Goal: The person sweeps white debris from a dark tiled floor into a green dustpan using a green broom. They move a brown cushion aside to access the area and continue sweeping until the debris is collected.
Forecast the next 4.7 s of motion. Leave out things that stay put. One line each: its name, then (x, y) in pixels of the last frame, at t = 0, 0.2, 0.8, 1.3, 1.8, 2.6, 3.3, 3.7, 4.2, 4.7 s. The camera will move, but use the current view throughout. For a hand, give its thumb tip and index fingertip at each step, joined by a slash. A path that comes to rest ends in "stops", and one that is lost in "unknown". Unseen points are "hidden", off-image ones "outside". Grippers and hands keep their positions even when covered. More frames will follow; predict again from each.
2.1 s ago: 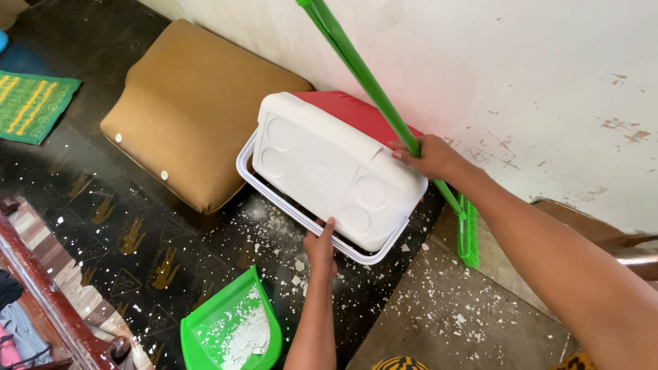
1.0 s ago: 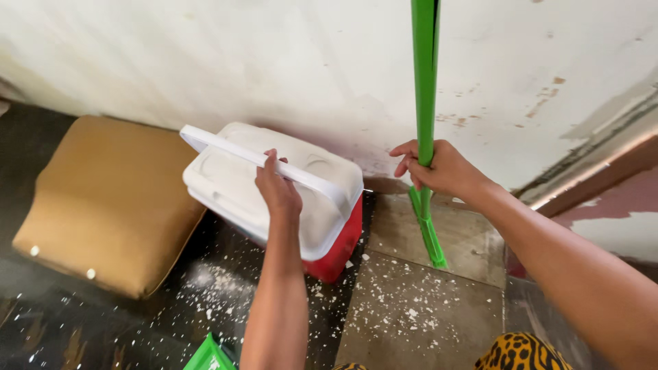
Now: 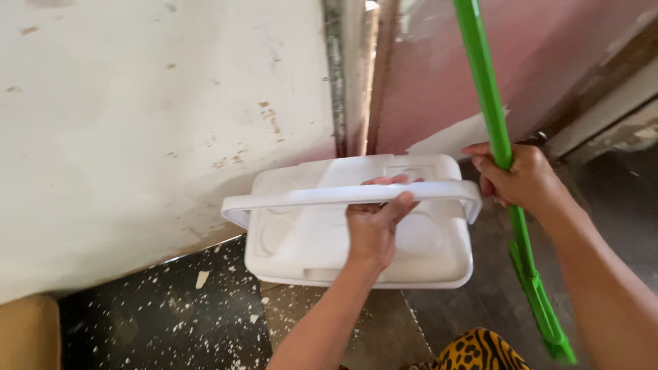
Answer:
red cooler with white lid: (355, 221) (373, 208) (366, 202) (466, 168) stops
green broom: (501, 149) (529, 159) (467, 161) (283, 170) (252, 173) (292, 223) (387, 247) (436, 254) (392, 244) (380, 256)
left hand: (405, 197)/(390, 183) (425, 177)/(408, 165) (418, 151)/(417, 142) (320, 156)/(327, 161) (227, 174)/(277, 163) (304, 221)/(298, 214) (307, 272)/(300, 265) (335, 289)/(326, 281) (333, 300)/(323, 293) (339, 302)/(329, 294)
right hand: (477, 161)/(465, 153) (496, 161)/(495, 150) (445, 177)/(427, 174) (290, 201)/(292, 176) (252, 196)/(259, 185) (335, 215)/(334, 222) (399, 259)/(398, 258) (439, 267)/(445, 272) (400, 253)/(401, 256) (386, 267)/(390, 268)

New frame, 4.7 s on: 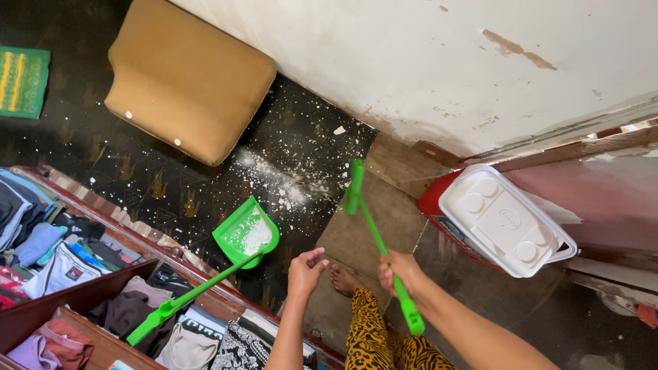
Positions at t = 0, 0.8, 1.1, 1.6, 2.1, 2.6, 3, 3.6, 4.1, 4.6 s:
green broom: (381, 247) (375, 256) (383, 268) (455, 294) (456, 299) (433, 256) (412, 251) (347, 232) (357, 205) (375, 217)
left hand: (326, 263)/(320, 250) (331, 271)/(327, 258) (345, 275)/(340, 262) (375, 308)/(368, 296) (399, 312)/(391, 299) (397, 297)/(388, 288) (349, 279)/(344, 272) (280, 238)/(279, 232) (277, 240)/(275, 231) (269, 232)/(267, 226)
right hand: (381, 258)/(385, 261) (380, 273)/(380, 271) (377, 276)/(376, 276) (438, 286)/(441, 286) (447, 306)/(452, 310) (429, 267)/(431, 268) (419, 257)/(426, 265) (349, 245)/(349, 253) (357, 223)/(359, 213) (373, 223)/(373, 221)

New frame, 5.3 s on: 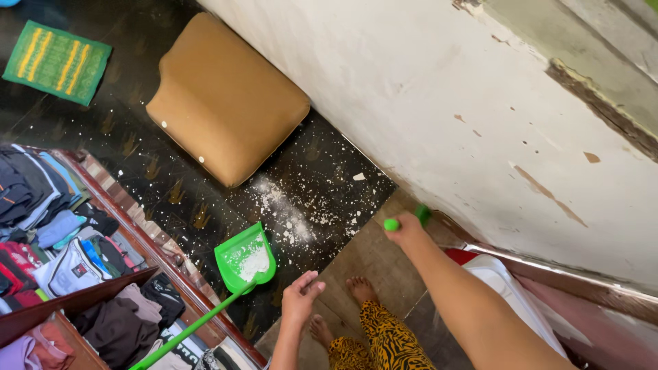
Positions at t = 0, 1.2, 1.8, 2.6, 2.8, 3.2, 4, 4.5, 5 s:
green broom: (406, 220) (393, 231) (377, 237) (381, 280) (397, 290) (402, 273) (391, 268) (388, 244) (403, 258)
green long-handled dustpan: (246, 260) (246, 260) (270, 239) (259, 204) (267, 200) (270, 205) (284, 195) (278, 200) (262, 207)
left hand: (322, 286)/(316, 275) (269, 293)/(261, 297) (228, 269)/(235, 271) (239, 254)/(248, 248) (246, 256)/(255, 249) (269, 256)/(272, 249) (280, 262)/(281, 253) (293, 278)/(289, 268) (298, 300)/(299, 295)
right hand: (393, 215)/(396, 216) (381, 237)/(386, 239) (378, 253)/(377, 246) (381, 302)/(384, 286) (383, 295)/(383, 291) (415, 312)/(414, 289) (387, 282)/(385, 281) (385, 259)/(384, 255) (419, 285)/(409, 270)

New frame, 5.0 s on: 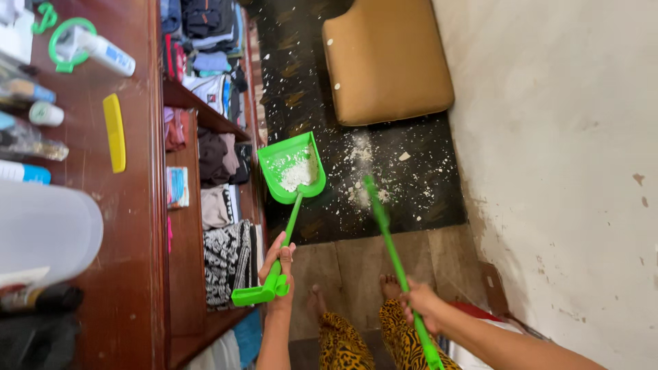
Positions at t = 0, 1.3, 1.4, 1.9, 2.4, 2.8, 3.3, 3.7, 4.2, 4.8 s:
green broom: (399, 267) (391, 258) (392, 242) (387, 274) (414, 254) (392, 197) (376, 248) (407, 255) (388, 208) (350, 158)
green long-handled dustpan: (292, 170) (301, 151) (300, 156) (308, 151) (313, 143) (308, 142) (307, 134) (302, 131) (305, 131) (285, 68)
left hand: (286, 249)/(288, 247) (315, 240)/(307, 227) (318, 236)/(315, 235) (344, 227)/(346, 237) (338, 224)/(341, 230) (322, 223)/(326, 227) (309, 223)/(319, 232) (308, 227)/(317, 237) (303, 229)/(309, 237) (282, 172)/(293, 186)
right hand: (402, 299)/(399, 282) (405, 259)/(403, 260) (401, 238)/(398, 240) (399, 275)/(397, 273) (417, 259)/(413, 256) (402, 199)/(398, 198) (392, 234)/(387, 235) (419, 257)/(410, 255) (398, 214)/(393, 214) (357, 153)/(359, 157)

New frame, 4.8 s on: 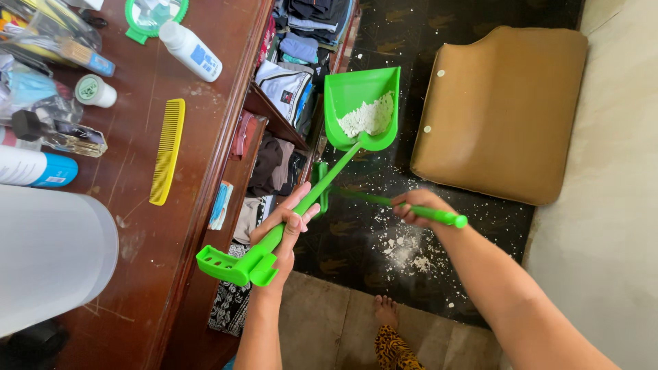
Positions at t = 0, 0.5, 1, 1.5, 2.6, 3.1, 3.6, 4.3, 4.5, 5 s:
green broom: (386, 201) (395, 223) (410, 221) (404, 194) (524, 145) (592, 96) (650, 56) (637, 76) (635, 102) (645, 161)
green long-handled dustpan: (362, 112) (381, 82) (383, 34) (363, 35) (354, 86) (362, 85) stops
brown cushion: (499, 115) (499, 115) (499, 115) (499, 115) (499, 115) (499, 115) outside outside outside outside
left hand: (296, 214)/(301, 228) (323, 174)/(325, 187) (329, 115)/(333, 129) (330, 76)/(335, 78) (339, 71)/(318, 70) (396, 116)/(398, 121) (408, 89)/(405, 96) outside outside (572, 72)/(616, 24)
right hand: (395, 201)/(394, 206) (407, 223)/(400, 224) (422, 228)/(415, 223) (409, 210)/(408, 200) (534, 139)/(536, 143) unknown

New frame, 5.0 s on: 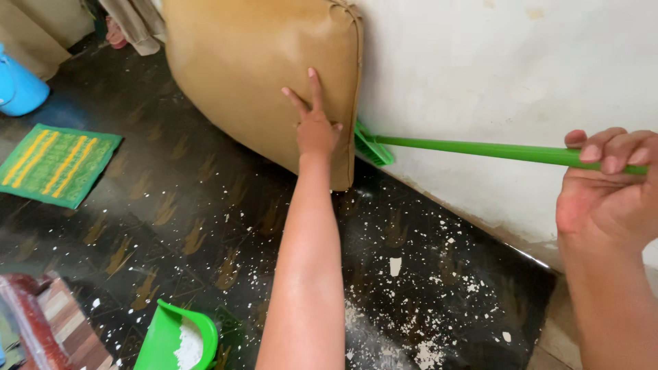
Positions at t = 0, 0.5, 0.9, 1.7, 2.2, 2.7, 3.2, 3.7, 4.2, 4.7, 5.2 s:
green broom: (504, 151) (523, 142) (519, 151) outside outside outside outside outside outside outside outside
brown cushion: (269, 82) (322, 68) hidden hidden hidden hidden hidden hidden hidden hidden hidden
left hand: (335, 128)/(309, 70) (329, 133)/(302, 76) (336, 155)/(306, 121) outside outside outside outside outside outside outside outside
right hand: (655, 148)/(625, 179) outside (543, 74)/(549, 60) outside outside outside outside outside outside outside outside

